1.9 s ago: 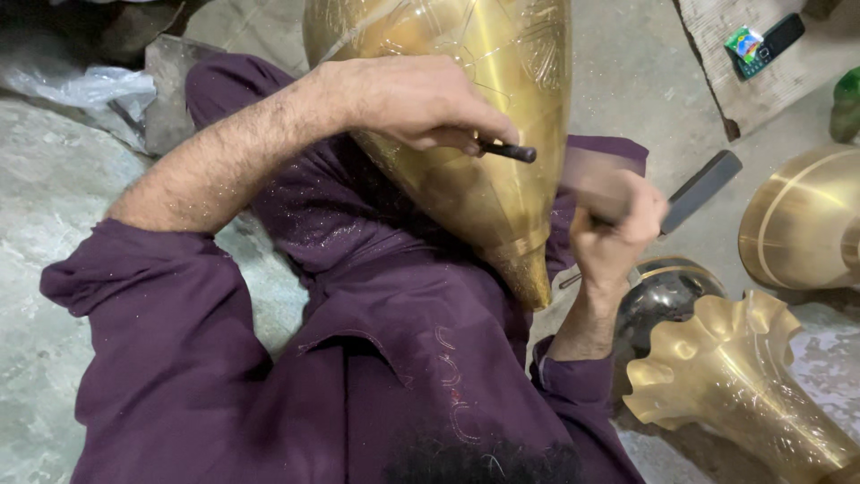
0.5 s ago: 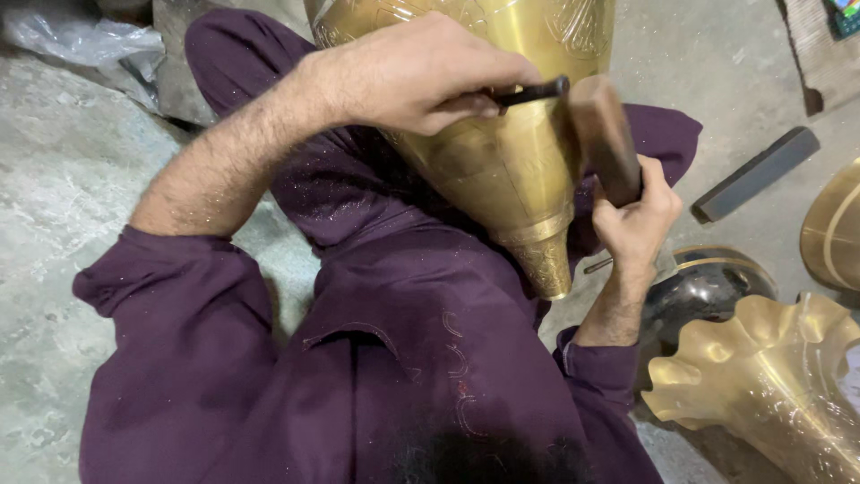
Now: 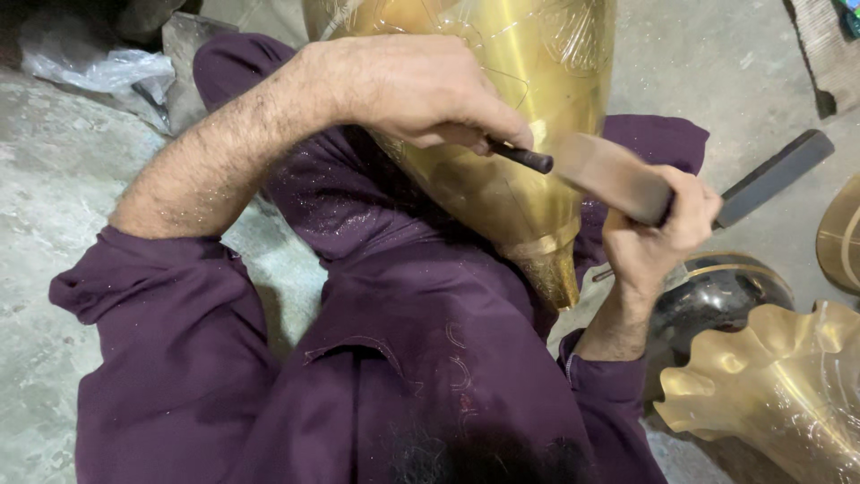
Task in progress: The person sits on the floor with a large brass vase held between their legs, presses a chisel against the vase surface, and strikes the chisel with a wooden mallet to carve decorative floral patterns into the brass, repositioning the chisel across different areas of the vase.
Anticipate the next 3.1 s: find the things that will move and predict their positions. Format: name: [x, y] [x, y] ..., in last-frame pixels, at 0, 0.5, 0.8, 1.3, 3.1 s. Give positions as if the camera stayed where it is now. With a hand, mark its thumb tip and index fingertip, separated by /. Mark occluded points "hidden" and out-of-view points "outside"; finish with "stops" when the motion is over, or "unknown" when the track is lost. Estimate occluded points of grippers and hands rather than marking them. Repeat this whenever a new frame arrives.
dark metal chisel: [516, 153] [516, 155] [516, 158] outside outside
wooden mallet stick: [615, 179] [610, 193] [640, 181] [684, 137] hidden
left hand: [479, 161]/[529, 146] [477, 160]/[533, 152] [479, 163]/[531, 155] outside outside

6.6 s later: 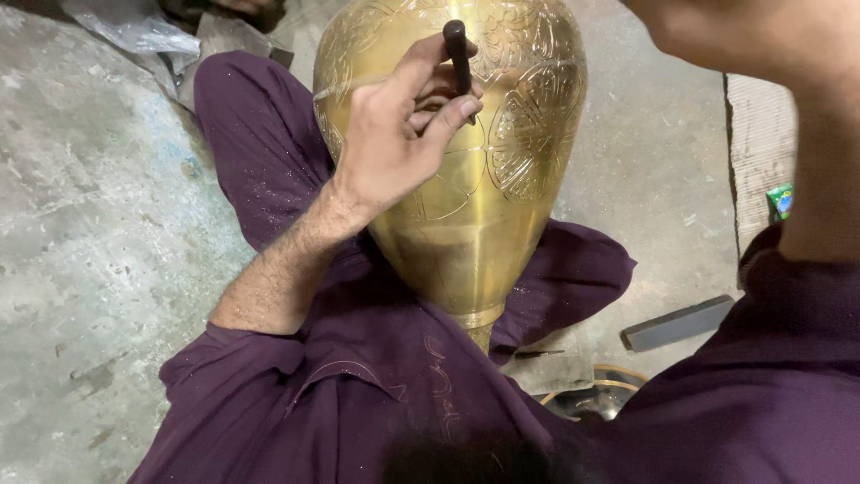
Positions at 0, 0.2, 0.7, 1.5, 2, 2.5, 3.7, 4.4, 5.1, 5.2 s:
dark metal chisel: [461, 70] [464, 75] [471, 76] [498, 83] [525, 105] [525, 136] [506, 160] [501, 158] [493, 159] [491, 158]
wooden mallet stick: hidden hidden hidden [569, 18] [649, 70] [721, 156] [594, 196] [651, 228] [600, 210] [663, 228]
left hand: [468, 101]/[461, 50] [471, 100]/[464, 47] [476, 105]/[469, 65] [491, 112]/[503, 47] [499, 131]/[538, 82] [497, 156]/[552, 127] [475, 172]/[534, 163] [468, 169]/[528, 161] [460, 170]/[516, 162] [460, 171]/[517, 164]

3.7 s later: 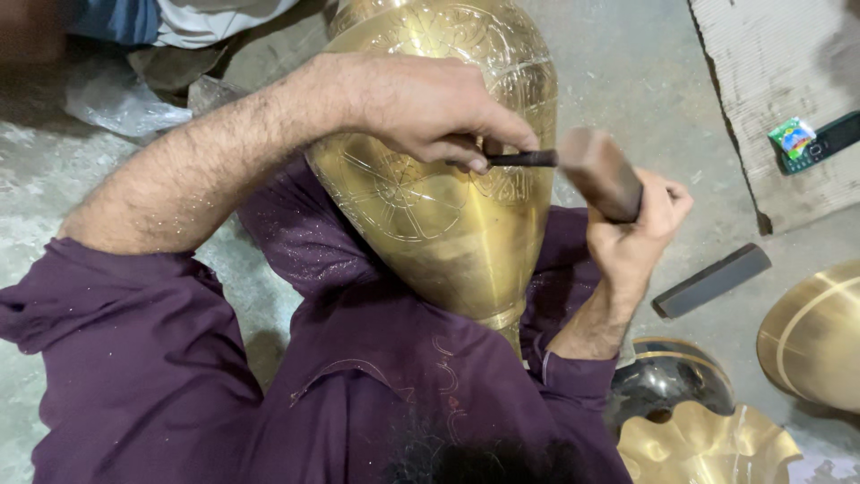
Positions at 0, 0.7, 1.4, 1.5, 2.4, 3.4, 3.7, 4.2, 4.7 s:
dark metal chisel: [511, 160] [506, 159] [497, 161] [496, 162] [473, 174] [501, 114] [499, 132] [495, 147] [489, 96]
wooden mallet stick: [602, 175] [667, 193] [611, 187] [680, 192] [586, 193] [585, 183] [632, 179] [621, 181] [618, 97]
left hand: [482, 177]/[538, 157] [475, 176]/[533, 156] [468, 179]/[521, 160] [468, 180]/[523, 161] [447, 189]/[506, 167] [472, 134]/[515, 107] [462, 150]/[515, 137] [461, 155]/[516, 149] [464, 126]/[511, 83]
right hand: [591, 185]/[620, 178] [583, 199]/[614, 183] [585, 196]/[608, 182] [587, 195]/[613, 188] [582, 211]/[617, 185] [561, 209]/[588, 201] [577, 187]/[599, 178] [580, 177]/[603, 166] [611, 128]/[642, 120]

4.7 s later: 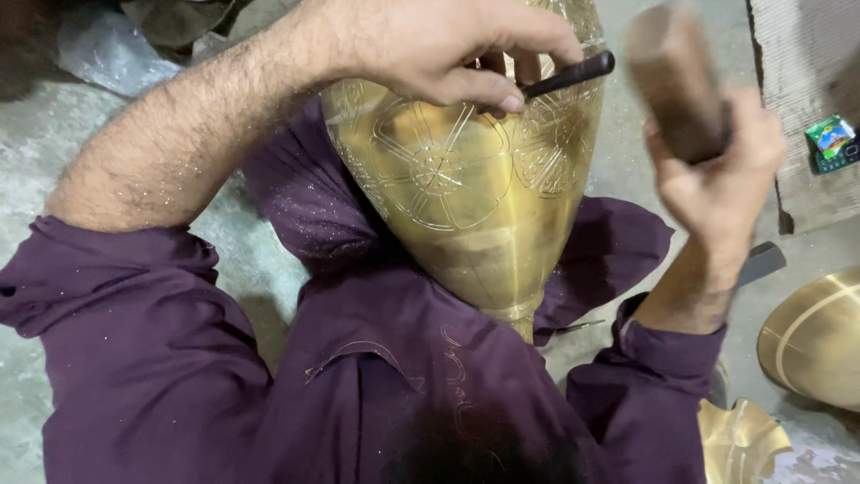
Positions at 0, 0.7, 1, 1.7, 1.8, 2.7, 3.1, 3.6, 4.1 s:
dark metal chisel: [555, 82] [548, 65] [543, 74] [562, 113] [561, 114] [551, 71] [546, 61] [541, 71] [534, 81]
wooden mallet stick: [677, 87] [754, 62] [782, 61] [748, 123] [694, 125] [758, 61] [701, 32] [748, 25] [826, 26]
left hand: [523, 114]/[582, 69] [521, 94]/[568, 30] [523, 105]/[573, 54] [544, 147]/[605, 124] [545, 147]/[608, 124] [537, 102]/[565, 68] [524, 99]/[575, 29] [513, 102]/[558, 46] [506, 112]/[553, 53]
right hand: [665, 120]/[700, 114] [672, 88]/[696, 66] [715, 71]/[763, 44] [639, 137]/[670, 131] [628, 138]/[665, 134] [676, 93]/[706, 85] [698, 67]/[721, 31] [694, 61]/[724, 46] [708, 79]/[741, 58]

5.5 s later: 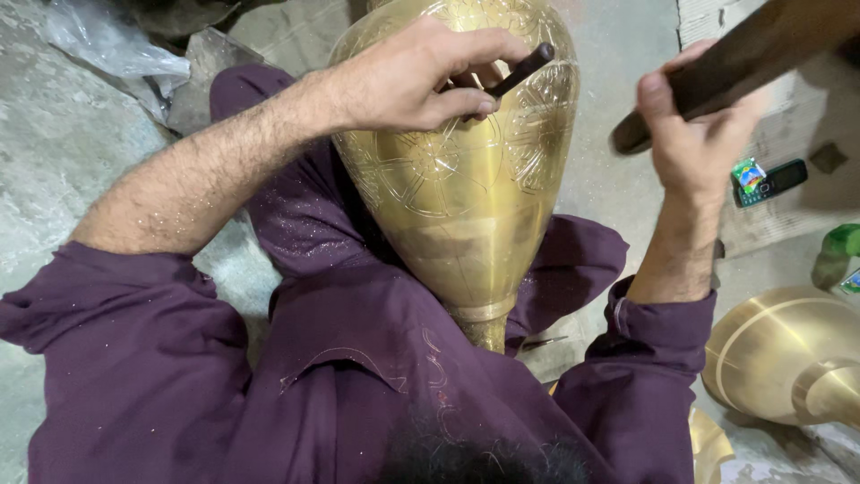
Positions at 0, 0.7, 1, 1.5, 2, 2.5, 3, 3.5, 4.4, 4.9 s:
dark metal chisel: [513, 78] [504, 89] [502, 94] [495, 101] [494, 22] [543, 94] [533, 132] [533, 121] [530, 65] [510, 59]
wooden mallet stick: [736, 65] [728, 69] [609, 73] [655, 74] [619, 101] [662, 161] [657, 199] [600, 179] [631, 93] [692, 101]
left hand: [490, 104]/[530, 54] [484, 114]/[520, 67] [481, 116]/[518, 69] [477, 130]/[509, 80] [479, 65]/[498, 22] [511, 108]/[561, 93] [497, 130]/[538, 142] [498, 127]/[543, 131] [502, 85]/[548, 54] [490, 88]/[499, 66]
right hand: [646, 93]/[666, 82] [628, 89]/[653, 87] [629, 98]/[659, 81] [648, 97]/[664, 89] [598, 142]/[624, 128] [607, 167]/[629, 166] [594, 169]/[620, 167] [588, 185]/[618, 175] [637, 129]/[661, 115] [653, 117]/[674, 100]

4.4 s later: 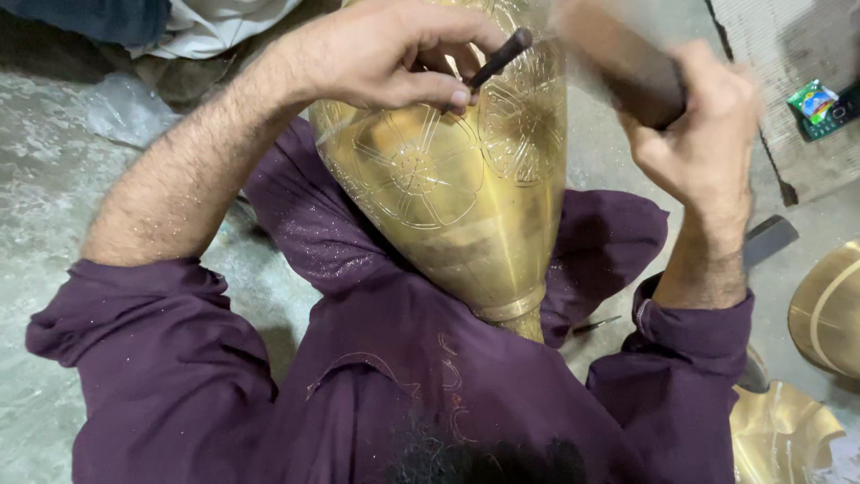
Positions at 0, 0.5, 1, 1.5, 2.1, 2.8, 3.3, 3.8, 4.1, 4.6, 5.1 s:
dark metal chisel: [492, 67] [477, 62] [480, 81] [455, 136] [478, 148] [504, 141] [512, 127] [518, 120] [526, 112] [531, 117] [535, 124]
wooden mallet stick: [622, 65] [692, 62] [617, 69] [616, 132] hidden hidden hidden hidden [696, 52] [660, 51] [719, 45]
left hand: [467, 94]/[509, 52] [460, 97]/[468, 69] [475, 100]/[474, 85] [473, 157]/[457, 126] [490, 153]/[467, 136] [501, 146]/[497, 135] [508, 143]/[504, 123] [515, 138]/[506, 119] [519, 142]/[515, 105] [520, 145]/[533, 91] [516, 154]/[534, 102]
right hand: [637, 102]/[661, 82] [650, 87]/[669, 65] [630, 112]/[659, 68] [632, 172]/[661, 153] unknown

